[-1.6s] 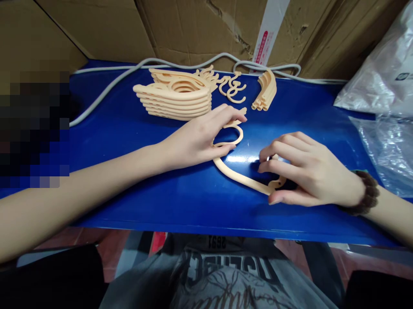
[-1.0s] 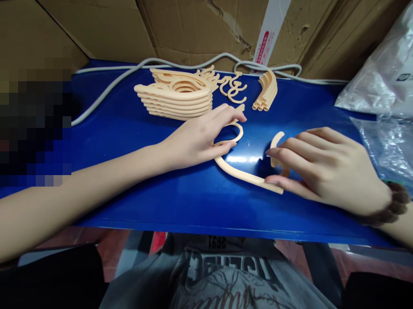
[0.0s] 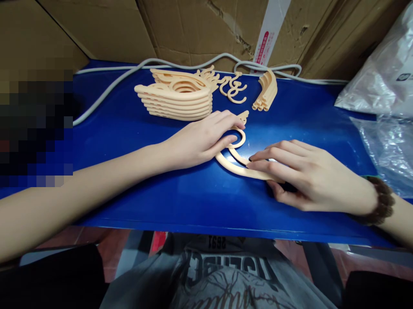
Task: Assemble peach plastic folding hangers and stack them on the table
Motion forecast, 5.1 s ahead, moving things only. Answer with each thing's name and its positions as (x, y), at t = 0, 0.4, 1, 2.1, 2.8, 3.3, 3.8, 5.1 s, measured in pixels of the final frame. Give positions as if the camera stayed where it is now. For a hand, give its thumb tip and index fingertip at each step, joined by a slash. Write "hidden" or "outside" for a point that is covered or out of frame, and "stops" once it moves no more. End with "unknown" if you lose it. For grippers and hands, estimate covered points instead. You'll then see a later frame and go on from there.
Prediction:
peach folding hanger: (237, 151) (237, 148) (238, 144) (242, 152) (251, 153) (247, 153) (247, 142) (249, 146)
left hand: (234, 137)/(244, 131) (227, 130)/(243, 128) (223, 133)/(241, 130) (232, 139)/(249, 137) (229, 149)/(249, 138) (237, 165)/(250, 135) (247, 166)/(254, 122) (246, 175)/(259, 119)
right hand: (269, 179)/(251, 170) (273, 172)/(251, 164) (276, 160)/(247, 149) (272, 151)/(251, 140) (265, 161)/(259, 132) (261, 177)/(245, 136) (271, 143)/(280, 154) (271, 151)/(277, 159)

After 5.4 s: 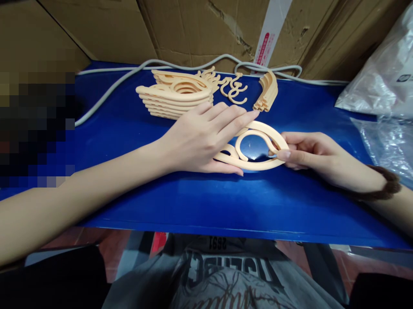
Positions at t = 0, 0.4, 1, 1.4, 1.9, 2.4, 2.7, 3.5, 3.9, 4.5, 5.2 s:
peach folding hanger: (250, 147) (251, 148) (252, 149) (252, 151) (250, 139) (176, 49) (177, 71) (179, 82) stops
left hand: (246, 177)/(261, 119) (248, 179)/(264, 121) (244, 165)/(261, 118) (241, 165)/(264, 119) (241, 158)/(258, 110) (175, 86)/(169, 22) (172, 95)/(172, 50) (174, 102)/(176, 65) (169, 95)/(175, 58) (167, 77)/(162, 62) (165, 76)/(160, 57)
right hand: (272, 153)/(278, 161) (273, 153)/(277, 162) (272, 154)/(277, 160) (271, 155)/(275, 162) (289, 129)/(278, 149) (248, 149)/(243, 139) (249, 152)/(240, 140) stops

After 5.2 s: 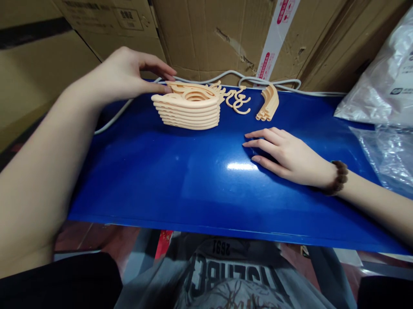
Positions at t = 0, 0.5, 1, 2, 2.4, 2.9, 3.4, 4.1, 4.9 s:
left hand: (179, 92)/(174, 75) (152, 108)/(150, 85) unknown

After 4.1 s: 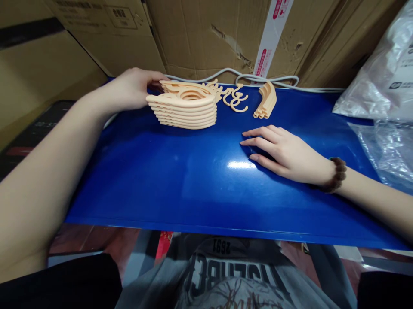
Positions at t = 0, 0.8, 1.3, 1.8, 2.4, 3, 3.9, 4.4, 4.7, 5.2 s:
peach plastic hook: (236, 103) (236, 103) (236, 103) (236, 103) (236, 110) (238, 142) stops
left hand: (181, 97)/(173, 90) (165, 101)/(163, 77) (228, 128)/(239, 109) (235, 152)/(241, 135) (235, 153)/(232, 137) (235, 154)/(241, 140) stops
right hand: (251, 157)/(241, 146) (251, 158)/(241, 146) (251, 158)/(242, 147) (245, 137)/(240, 130) (242, 134)/(238, 130) (244, 176)/(247, 173) (255, 138)/(255, 137) (264, 90)/(279, 88) (270, 95)/(277, 88) (278, 94)/(282, 86)

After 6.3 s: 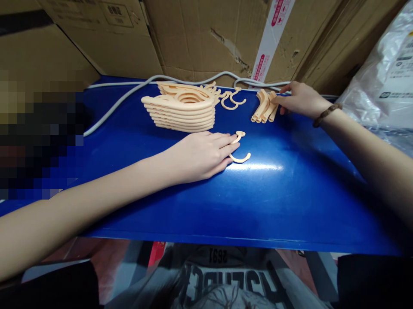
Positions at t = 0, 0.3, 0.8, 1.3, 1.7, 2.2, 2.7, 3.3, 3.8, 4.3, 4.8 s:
peach plastic hook: (238, 149) (238, 149) (238, 149) (238, 149) (238, 149) (238, 148) (237, 153) (239, 162) (234, 140) (231, 144) (253, 100)
curved peach hanger arm: (274, 110) (275, 108) (274, 109) (277, 111) (285, 114) (290, 114) (294, 106) (258, 145) (251, 156) stops
curved peach hanger arm: (279, 109) (279, 110) (280, 112) (282, 112) (289, 112) (294, 112) (298, 103) (259, 141) (252, 150) stops
left hand: (232, 158)/(238, 146) (233, 159)/(238, 147) (232, 158)/(238, 147) (233, 158)/(237, 146) (233, 158)/(237, 146) (232, 156)/(237, 147) (233, 160)/(229, 150) (235, 175)/(230, 166) (227, 157)/(219, 150) (230, 161)/(225, 150) (229, 153)/(216, 151)
right hand: (272, 100)/(277, 95) (276, 101)/(281, 93) (276, 100)/(285, 90) (274, 100)/(286, 91) (274, 105)/(287, 92) (278, 107)/(292, 91) (280, 98)/(288, 72) (246, 144)/(230, 119) (241, 157)/(228, 134) (239, 146)/(243, 147) (249, 121)/(255, 128)

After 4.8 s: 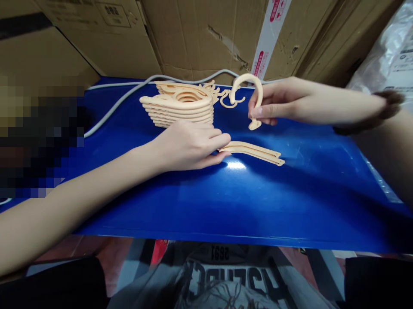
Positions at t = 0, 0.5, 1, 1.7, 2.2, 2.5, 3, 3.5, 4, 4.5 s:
peach plastic hook: (251, 97) (248, 121) (249, 124) (251, 123) (251, 124) (250, 125) (251, 125) (251, 123) (250, 124) (254, 118)
curved peach hanger arm: (252, 153) (252, 153) (254, 158) (241, 142) (226, 136) (209, 139) (209, 137) (208, 135) (208, 139) (220, 138)
curved peach hanger arm: (252, 146) (252, 146) (252, 146) (252, 146) (252, 146) (252, 146) (252, 146) (248, 147) (248, 155) (247, 155)
left hand: (228, 152)/(216, 149) (226, 155)/(221, 149) (225, 154)/(217, 150) (231, 117)/(225, 118) (244, 118)/(243, 127) (238, 137)/(233, 138) (231, 141)/(229, 141) (226, 138)/(223, 134) (234, 142)/(226, 137) (236, 139)/(232, 139)
right hand: (247, 119)/(254, 126) (244, 127)/(246, 136) (246, 128)/(244, 131) (246, 130)/(241, 117) (245, 131)/(242, 120) (245, 131)/(241, 119) (245, 131)/(243, 120) (246, 131)/(243, 118) (246, 131)/(243, 117) (249, 126)/(247, 111)

